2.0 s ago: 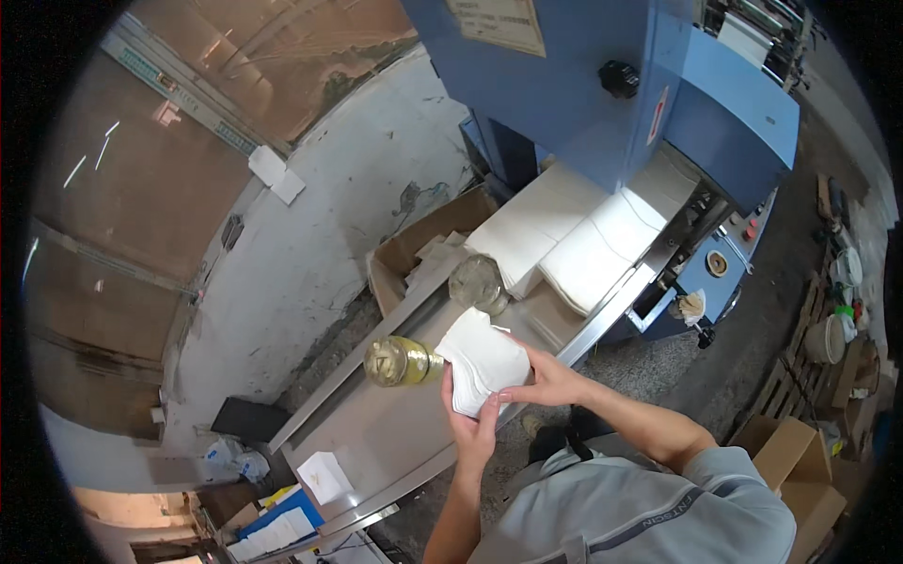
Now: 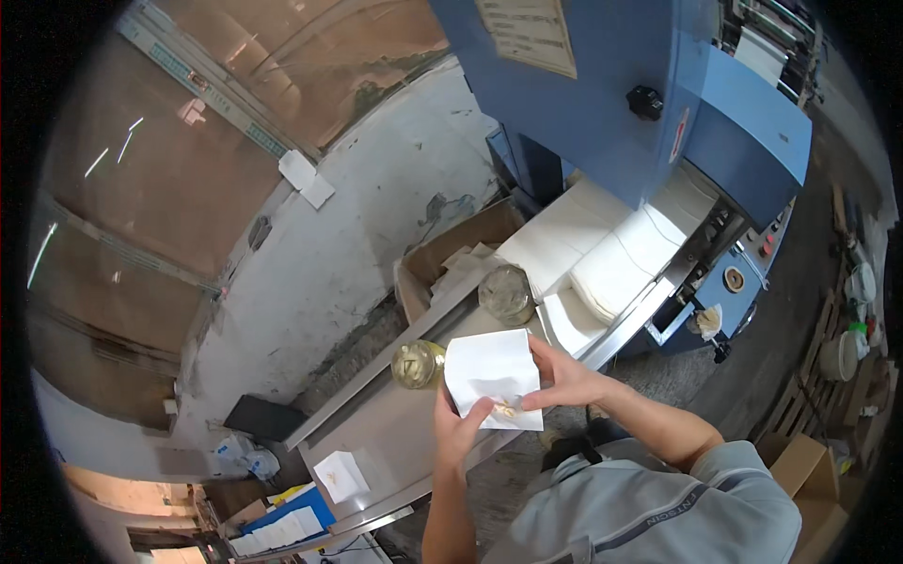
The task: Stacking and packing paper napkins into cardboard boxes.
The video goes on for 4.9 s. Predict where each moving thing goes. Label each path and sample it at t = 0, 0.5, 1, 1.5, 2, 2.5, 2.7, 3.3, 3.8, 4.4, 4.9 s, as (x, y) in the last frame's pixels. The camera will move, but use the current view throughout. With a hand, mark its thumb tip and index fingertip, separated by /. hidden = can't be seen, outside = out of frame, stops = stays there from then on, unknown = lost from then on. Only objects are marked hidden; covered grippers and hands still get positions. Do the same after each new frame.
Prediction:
small stack of white napkins: (494, 378) (510, 374) (504, 391) (419, 439) (399, 439) (391, 442) (384, 433) (381, 427) (321, 418) (334, 408) (374, 423)
left hand: (491, 397)/(466, 367) (517, 414)/(457, 362) (490, 414)/(459, 379) (405, 452)/(415, 433) (381, 450)/(383, 440) (377, 444)/(375, 429) (364, 455)/(367, 435) (376, 431)/(385, 418) (297, 447)/(305, 410) (296, 414)/(321, 387) (353, 417)/(365, 407)
right hand: (529, 406)/(508, 344) (542, 412)/(529, 318) (535, 403)/(522, 339) (432, 451)/(419, 422) (406, 433)/(408, 408) (398, 423)/(401, 409) (408, 409)/(396, 397) (397, 418)/(398, 404) (350, 369)/(325, 387) (350, 362)/(331, 388) (365, 397)/(364, 414)

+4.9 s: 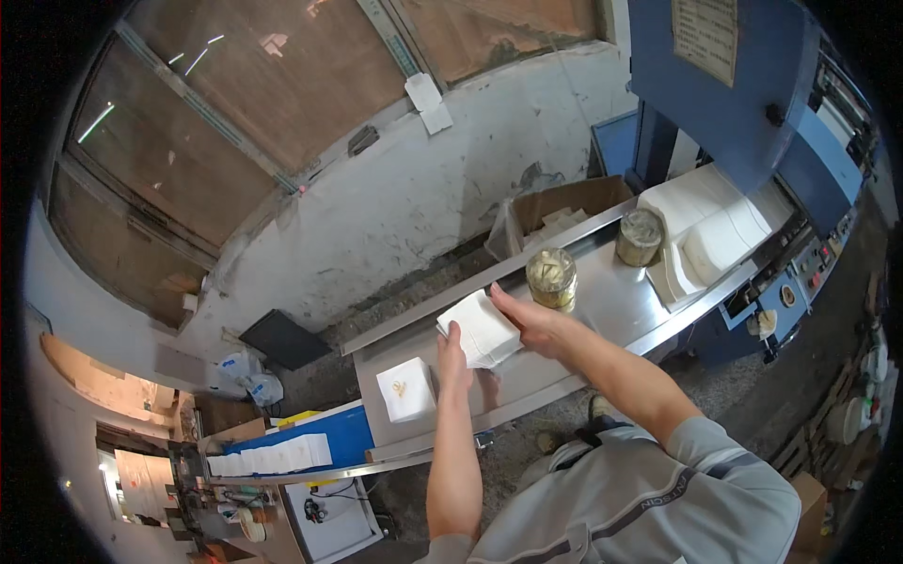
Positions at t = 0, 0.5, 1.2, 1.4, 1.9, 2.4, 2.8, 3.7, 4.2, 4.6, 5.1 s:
small stack of white napkins: (478, 329) (474, 318) (495, 318) (507, 324) (453, 316) (489, 312) (505, 309) (582, 329) (614, 298) (603, 313) (612, 309)
left hand: (452, 321)/(459, 318) (423, 331)/(444, 315) (458, 330)/(481, 326) (474, 337)/(491, 336) (433, 329)/(447, 313) (462, 327)/(481, 310) (485, 329)/(501, 312) (567, 332)/(561, 321) (609, 307)/(576, 268) (598, 320)/(565, 290) (608, 315)/(574, 288)
right hand: (497, 287)/(477, 313) (490, 271)/(465, 294) (487, 372)/(480, 375) (493, 391)/(490, 394) (528, 399)/(517, 396) (537, 332)/(523, 327) (544, 333)/(534, 312) (659, 305)/(669, 270) (677, 293)/(683, 255) (655, 308)/(653, 268) (676, 286)/(669, 260)

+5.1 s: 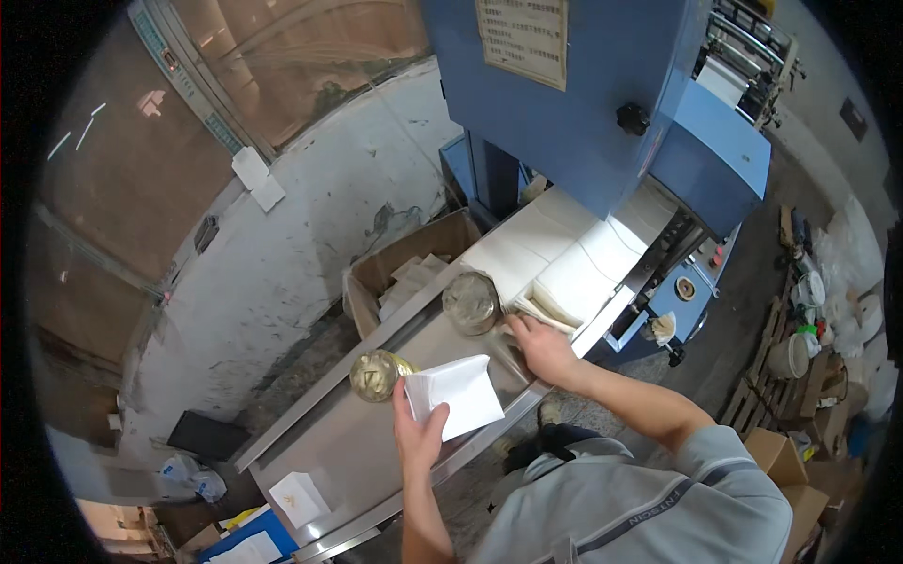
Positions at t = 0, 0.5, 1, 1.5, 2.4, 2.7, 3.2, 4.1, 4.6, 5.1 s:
small stack of white napkins: (454, 396) (483, 374) (485, 363) (490, 381) (505, 352) (508, 345) (517, 340) (475, 363) (487, 368) (505, 386)
long stack of white napkins: (571, 285) (571, 285) (571, 285) (571, 285) (571, 285) (571, 285) (571, 285) (534, 322) (545, 334) (566, 323)
left hand: (448, 407)/(409, 382) (474, 389)/(433, 357) (500, 390)/(436, 370) (490, 398)/(434, 377) (469, 327)/(485, 349) (510, 350)/(501, 349) (532, 346)/(515, 340) (489, 352)/(472, 347) (536, 387)/(485, 359) (557, 410)/(473, 380)
right hand: (529, 345)/(516, 319) (571, 326)/(569, 291) (586, 318)/(582, 289) (591, 317)/(582, 293) (593, 321)/(586, 295) (622, 297)/(623, 276) (632, 278)/(640, 260) (570, 312)/(569, 299) (562, 364)/(556, 299) (581, 385)/(588, 292)

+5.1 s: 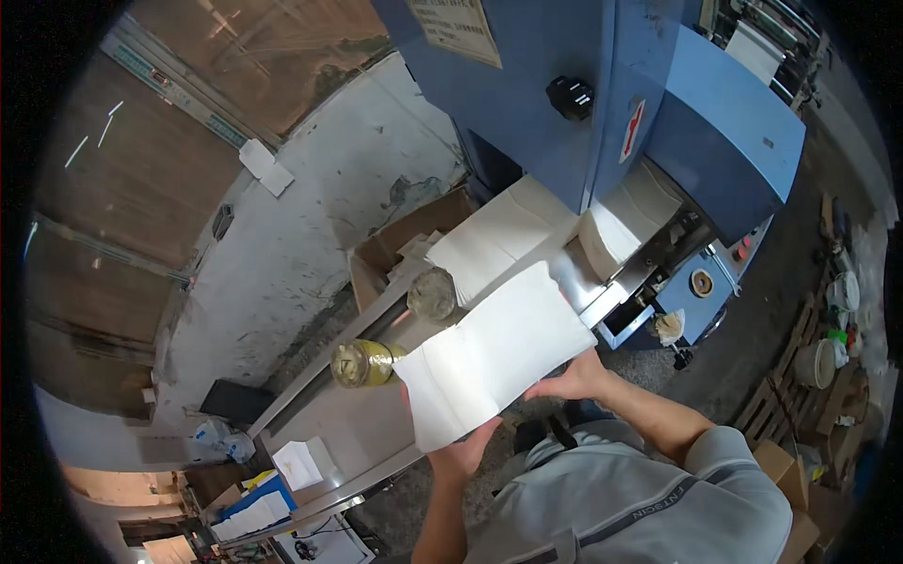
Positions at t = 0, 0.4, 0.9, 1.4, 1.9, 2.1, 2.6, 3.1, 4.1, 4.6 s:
small stack of white napkins: (446, 392) (485, 374) (655, 486) outside outside outside (788, 479) (757, 461) stops
long stack of white napkins: (525, 330) (583, 320) (692, 499) outside outside outside (777, 494) (749, 472) (757, 479) (775, 495)
left hand: (503, 420)/(415, 383) (533, 414)/(455, 358) (611, 497)/(631, 451) outside outside outside/(768, 556) (778, 485)/(777, 475) (748, 460)/(745, 450) (751, 476)/(751, 463) (761, 492)/(762, 486)
right hand: (530, 399)/(552, 298) (564, 396)/(602, 309) (635, 522)/(711, 513) outside outside outside (776, 494)/(778, 491) (747, 478)/(749, 479) (748, 484)/(755, 484) (767, 501)/(769, 501)

